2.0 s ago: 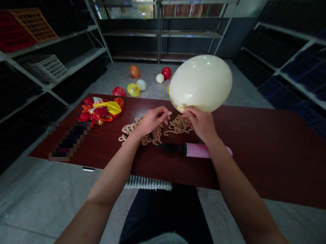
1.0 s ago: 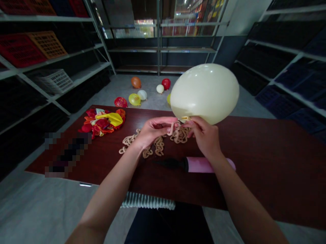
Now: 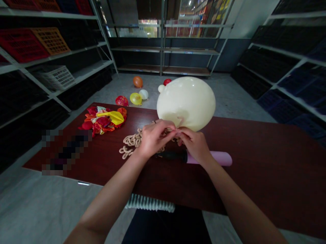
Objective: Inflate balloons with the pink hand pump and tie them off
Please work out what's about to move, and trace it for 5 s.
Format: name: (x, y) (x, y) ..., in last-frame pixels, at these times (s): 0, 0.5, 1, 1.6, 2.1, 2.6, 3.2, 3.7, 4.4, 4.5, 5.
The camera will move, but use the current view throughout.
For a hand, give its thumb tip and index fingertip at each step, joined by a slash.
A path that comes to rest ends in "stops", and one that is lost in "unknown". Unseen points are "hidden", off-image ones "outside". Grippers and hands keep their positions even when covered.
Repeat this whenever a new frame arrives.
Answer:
large cream balloon: (186, 104) (180, 104) (182, 103) (179, 104) (182, 106) (186, 104) (197, 106) (170, 102) (186, 102) (184, 104) (178, 102)
short tan tie cord: (178, 123) (186, 126) (194, 129) (194, 136) (197, 126) (173, 136) (176, 133) (204, 138) (198, 139) (197, 136) (172, 132)
left hand: (177, 131)/(175, 128) (181, 136)/(180, 132) (181, 133)/(187, 129) (180, 134)/(184, 132) (179, 124)/(179, 124) (177, 122)/(177, 122) (177, 123)/(178, 124) (190, 147)/(198, 150) (182, 135)/(185, 129) (181, 133)/(182, 131) (172, 123)/(170, 125)
right hand: (178, 132)/(173, 134) (175, 135)/(172, 141) (181, 131)/(178, 135) (183, 136)/(173, 124) (197, 127)/(188, 129) (169, 139)/(167, 134) (175, 135)/(173, 139) (196, 121)/(203, 130) (189, 125)/(194, 138) (191, 122)/(192, 138) (180, 134)/(178, 131)

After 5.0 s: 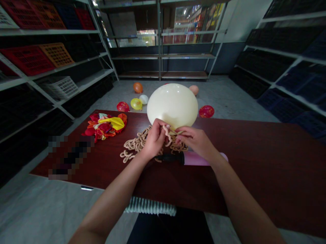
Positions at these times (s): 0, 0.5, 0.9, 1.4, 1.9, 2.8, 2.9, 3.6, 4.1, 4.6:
large cream balloon: (173, 106) (179, 108) (175, 108) (176, 107) (168, 108) (179, 109) (184, 110) (172, 107) stops
short tan tie cord: (169, 135) (177, 144) (171, 134) (164, 128) (173, 130) (176, 132) (174, 132) (181, 129) (169, 130) (166, 126)
left hand: (167, 127)/(166, 128) (178, 137)/(180, 137) (173, 129)/(170, 125) (175, 128)/(178, 131) (174, 132)/(177, 127) (174, 131)/(176, 133) (174, 130)/(175, 135) (175, 134)/(180, 127) (170, 127)/(168, 129) (162, 120)/(160, 124)
right hand: (176, 136)/(174, 134) (177, 137)/(173, 137) (172, 137)/(171, 139) (177, 130)/(175, 131) (179, 130)/(177, 131) (180, 133)/(177, 132) (178, 135)/(175, 134) (179, 130)/(178, 129) (175, 132)/(173, 134) (173, 134)/(172, 137)

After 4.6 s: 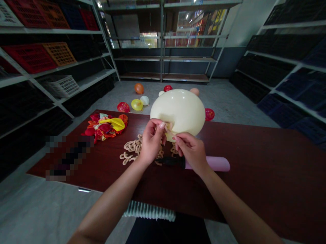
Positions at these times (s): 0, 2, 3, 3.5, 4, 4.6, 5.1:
large cream balloon: (178, 113) (195, 54) (173, 93) stops
pink hand pump: (209, 163) (209, 163) (209, 163) hidden hidden (185, 147) (187, 145)
red printed balloon: hidden hidden hidden hidden (112, 142) (166, 132) (172, 126)
left hand: (164, 123)/(162, 126) (193, 95)/(194, 84) (109, 143)/(108, 133) (108, 134)/(109, 128) (106, 135)/(110, 143) (165, 115)/(166, 128) (174, 127)/(175, 123)
right hand: (175, 137)/(173, 140) (184, 130)/(179, 132) (179, 146)/(179, 142) unknown

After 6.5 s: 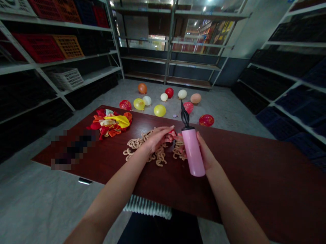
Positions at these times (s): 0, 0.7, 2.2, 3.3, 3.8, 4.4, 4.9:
pink hand pump: (193, 149) (195, 144) (186, 158) (187, 158) (185, 159) (174, 154) (177, 151)
red printed balloon: (172, 135) (177, 138) (152, 120) (157, 120) (156, 121) (132, 125) (107, 117)
left hand: (175, 127)/(174, 133) (184, 140)/(181, 144) (157, 116)/(159, 113) (164, 117)/(171, 119) (162, 116)/(171, 119) (146, 116)/(145, 117) (130, 111)/(130, 110)
right hand: (194, 131)/(179, 135) (201, 128)/(185, 129) (179, 141)/(167, 151) (182, 140)/(170, 151) (180, 141)/(169, 151) (177, 160)/(173, 142) (184, 161)/(180, 141)

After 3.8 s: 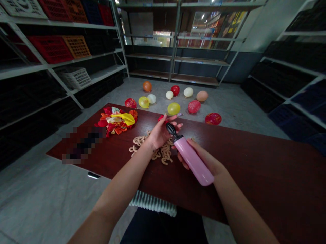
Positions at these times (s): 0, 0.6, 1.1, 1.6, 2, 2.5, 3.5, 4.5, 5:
pink hand pump: (191, 158) (181, 151) (186, 149) (184, 140) (178, 142) (176, 139) (190, 138) (178, 140) (178, 140)
red printed balloon: (161, 119) (138, 122) (113, 114) (117, 116) (133, 116) (126, 119) (110, 121) (130, 120) (129, 123)
left hand: (168, 114)/(177, 117) (151, 113)/(151, 114) (136, 109)/(136, 107) (130, 109)/(140, 119) (148, 113)/(152, 126) (136, 112)/(145, 124) (125, 112)/(129, 122) (144, 114)/(150, 124) (141, 114)/(146, 124)
right hand: (186, 139)/(174, 149) (182, 159)/(178, 140) (190, 159)/(185, 139) (184, 145)/(187, 135) (180, 148)/(182, 138) (179, 144)/(181, 135) (192, 141)/(195, 134) (180, 145)/(185, 139) (181, 144)/(185, 137)

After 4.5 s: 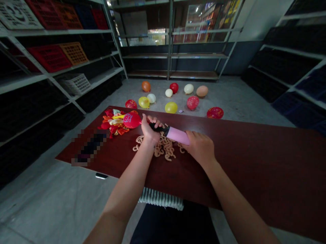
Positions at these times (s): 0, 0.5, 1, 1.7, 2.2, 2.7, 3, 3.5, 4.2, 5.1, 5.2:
pink hand pump: (180, 136) (179, 136) (180, 139) (191, 133) (191, 136) (179, 139) (179, 136) (192, 134) (182, 138) (188, 133) (191, 133)
red printed balloon: (131, 120) (131, 123) (137, 128) (114, 121) (119, 122) (131, 119) (127, 120) (116, 120) (128, 116) (117, 121) (115, 121)
left hand: (144, 114)/(151, 122) (141, 113)/(147, 123) (146, 112)/(151, 124) (128, 113)/(132, 121) (133, 113)/(137, 123) (147, 114)/(150, 125) (142, 112)/(147, 124) (134, 114)/(136, 122) (145, 113)/(148, 125) (136, 114)/(136, 122) (133, 114)/(134, 121)
right hand: (182, 141)/(187, 135) (183, 140)/(187, 132) (184, 145)/(187, 137) (194, 136)/(197, 130) (192, 138)/(197, 133) (182, 146)/(186, 137) (181, 141)/(187, 136) (198, 135)/(200, 129) (185, 143)/(189, 137) (194, 135)/(197, 130) (197, 135)/(199, 129)

